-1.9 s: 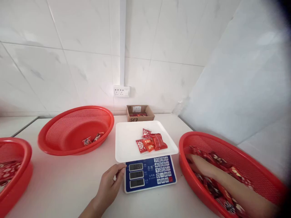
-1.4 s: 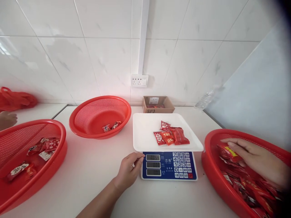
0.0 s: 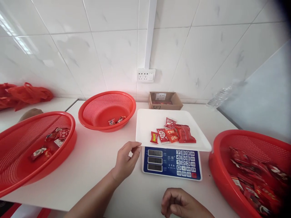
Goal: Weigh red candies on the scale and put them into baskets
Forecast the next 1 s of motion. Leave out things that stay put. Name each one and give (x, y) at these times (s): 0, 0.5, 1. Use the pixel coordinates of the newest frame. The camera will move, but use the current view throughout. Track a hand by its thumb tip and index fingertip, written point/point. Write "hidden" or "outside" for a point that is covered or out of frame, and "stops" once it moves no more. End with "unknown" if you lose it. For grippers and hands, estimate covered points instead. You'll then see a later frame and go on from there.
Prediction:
left hand: (139, 148)/(141, 145) (158, 143)/(162, 132) (173, 128)/(172, 118)
right hand: (171, 207)/(163, 207) (171, 210)/(160, 201) (169, 214)/(156, 197)

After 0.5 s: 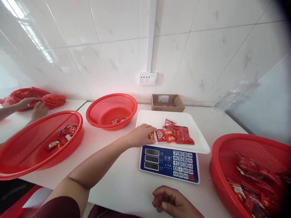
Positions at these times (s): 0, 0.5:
left hand: (154, 142)/(159, 132) (169, 128)/(169, 119)

